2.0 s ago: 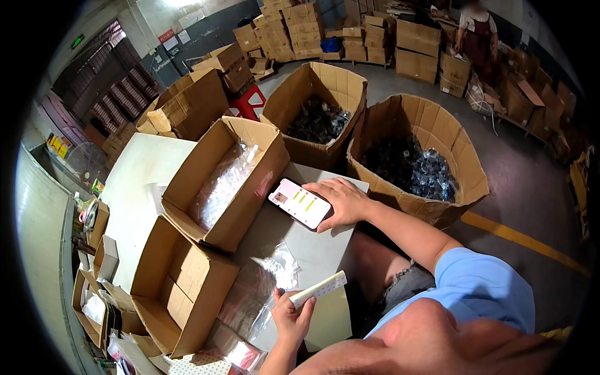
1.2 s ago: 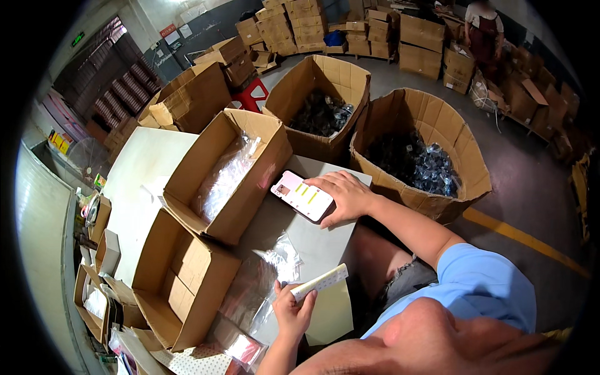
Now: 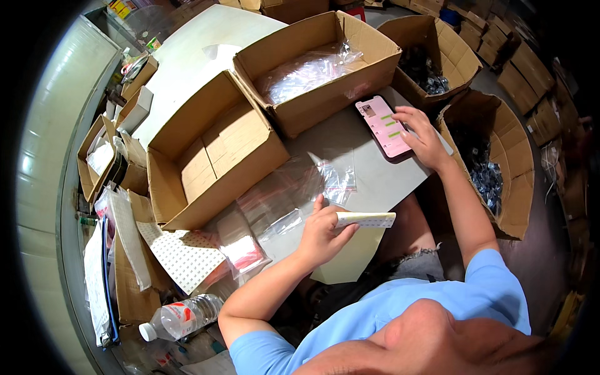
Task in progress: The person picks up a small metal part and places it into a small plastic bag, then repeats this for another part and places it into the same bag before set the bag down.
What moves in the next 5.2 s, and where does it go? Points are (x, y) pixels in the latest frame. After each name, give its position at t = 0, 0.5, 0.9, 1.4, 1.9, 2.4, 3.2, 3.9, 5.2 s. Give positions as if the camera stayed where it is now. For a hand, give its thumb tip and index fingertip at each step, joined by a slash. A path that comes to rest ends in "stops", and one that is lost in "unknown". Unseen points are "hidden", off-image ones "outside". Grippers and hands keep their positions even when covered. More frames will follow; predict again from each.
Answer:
right hand: (402, 135)/(394, 117) (376, 110)/(375, 105) (396, 111)/(388, 110) (398, 116)/(392, 115) (399, 118)/(392, 118) (396, 121)/(390, 117) (389, 126)/(384, 120) (390, 130)/(385, 124) (392, 138)/(388, 126)

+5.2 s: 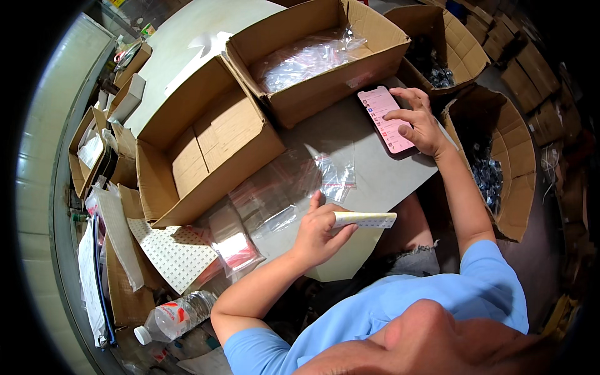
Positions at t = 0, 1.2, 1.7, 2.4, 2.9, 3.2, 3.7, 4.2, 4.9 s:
small clear zip bag: hidden hidden hidden hidden hidden (335, 177) (335, 177) (335, 177) (333, 107)
right hand: (396, 132)/(391, 119) (388, 139)/(396, 120) (386, 136)/(393, 116) (390, 169)/(397, 129) (404, 153)/(413, 120) (378, 220)/(374, 194) (349, 222)/(346, 212) (352, 197)/(358, 193) (336, 92)/(338, 82)

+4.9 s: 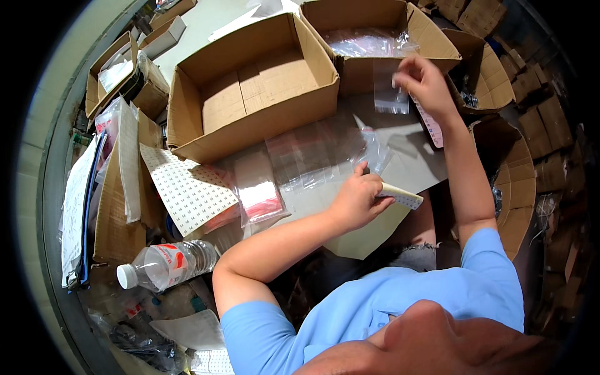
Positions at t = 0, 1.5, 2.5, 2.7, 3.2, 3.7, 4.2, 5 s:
sticker sheet with yellow backing: (379, 223) (395, 218) (388, 222) (386, 228) (374, 240) stops
small clear zip bag: hidden (375, 153) (375, 153) (375, 153) (379, 157) (373, 159) (382, 165) (370, 168)
left hand: (388, 200)/(388, 195) (385, 192)/(383, 188) (383, 195)/(381, 191) (393, 213)/(394, 207) (390, 220)/(388, 215) (390, 221)/(390, 216) (390, 221)/(389, 216) (389, 221)/(385, 217)
right hand: (396, 78)/(399, 71) (412, 192)/(414, 186) (431, 203)/(431, 199) (417, 156)/(412, 141) (389, 151)/(392, 128) (375, 150)/(374, 135) (388, 140)/(392, 131) (382, 164)/(384, 136)

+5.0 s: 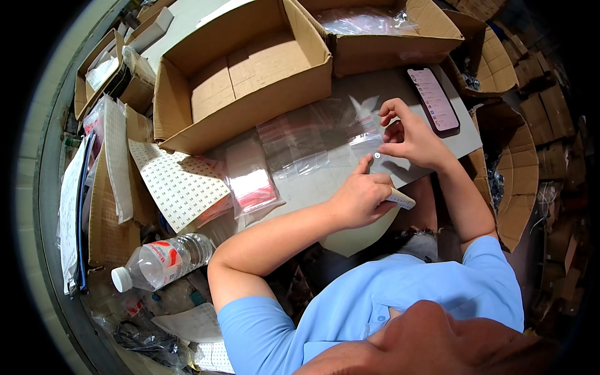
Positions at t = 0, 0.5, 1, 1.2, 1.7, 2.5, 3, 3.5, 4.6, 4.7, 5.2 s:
sticker sheet with yellow backing: (370, 229) (370, 231) (370, 230) (370, 230) (371, 231) (371, 230) (368, 230) (384, 210) stops
small clear zip bag: (369, 151) (372, 155) (376, 158) (378, 160) (379, 163) (385, 104) (401, 47) hidden hidden hidden hidden
small clear zip bag: hidden hidden (369, 117) (369, 117) (369, 117) (379, 120) (374, 40) hidden hidden hidden hidden
left hand: (390, 207)/(386, 202) (388, 209)/(386, 202) (387, 207)/(381, 202) (388, 208)/(382, 201) (388, 207)/(383, 200) (388, 207)/(388, 201) (387, 206)/(387, 199) (387, 185)/(384, 180) (383, 177)/(382, 171) (383, 176)/(382, 171) (386, 180)/(381, 176)
right hand: (382, 146)/(384, 117) (375, 140)/(373, 116) (386, 155)/(386, 143) (380, 147)/(385, 144) (383, 151)/(387, 141) (390, 106)/(387, 92) (392, 34)/(392, 27) (402, 94)/(399, 82) (404, 174)/(407, 165) (403, 170)/(408, 162) (415, 165)/(414, 157)

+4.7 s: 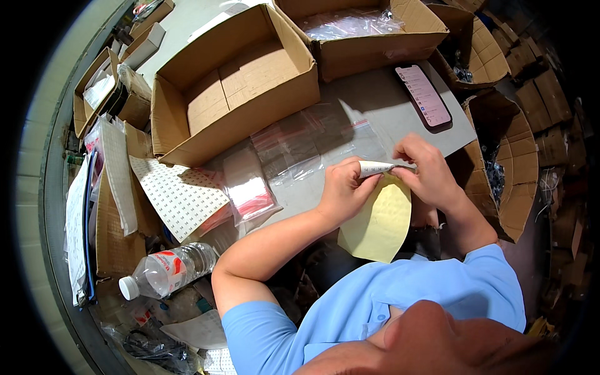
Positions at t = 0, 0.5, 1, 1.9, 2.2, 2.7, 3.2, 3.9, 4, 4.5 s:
sticker sheet with yellow backing: (380, 209) (378, 210) (366, 231) stops
small clear zip bag: (366, 139) (366, 139) (367, 144) (369, 151) (368, 145) (369, 145) (374, 149) (349, 23) hidden hidden
small clear zip bag: hidden hidden hidden hidden hidden hidden hidden (293, 147) (293, 147) (360, 120)
left hand: (377, 176)/(376, 171) (381, 179)/(376, 176) (384, 203)/(379, 198) (384, 202)/(379, 199) (385, 202)/(379, 198) (385, 204)/(382, 199) (385, 204)/(383, 200) (387, 202)/(383, 197) (387, 203)/(383, 198) (388, 208)/(386, 202)
right hand: (397, 168)/(401, 159) (408, 162)/(407, 155) (372, 128)/(368, 106) (369, 137)/(366, 126) (363, 123)/(368, 110) (351, 131)/(347, 114) (387, 134)/(376, 111) (360, 20)/outside (332, 90)/(323, 70) (368, 167)/(348, 146)

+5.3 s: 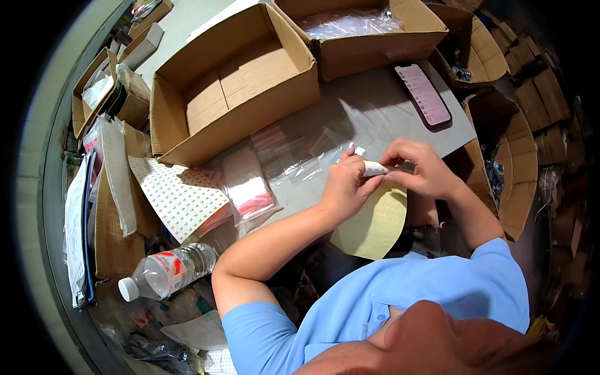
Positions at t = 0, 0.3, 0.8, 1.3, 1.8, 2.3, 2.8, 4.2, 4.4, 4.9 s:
sticker sheet with yellow backing: (376, 209) (375, 210) (374, 211) (375, 210) (374, 212) (375, 212) (372, 211) (368, 227) stops
left hand: (381, 180)/(377, 176) (375, 179)/(370, 178) (373, 180)/(362, 181) (378, 178)/(372, 177) (381, 182)/(373, 179) (382, 181)/(377, 174) (380, 179)/(370, 179) (388, 199)/(380, 194) stops
right hand: (390, 174)/(386, 161) (384, 176)/(384, 168) (387, 178)/(387, 173) (397, 126)/(394, 114) (376, 108)/(376, 95) (359, 121)/(366, 112) (372, 172)/(376, 162) (333, 149)/(330, 138) (336, 140)/(333, 133) (346, 142)/(342, 136)

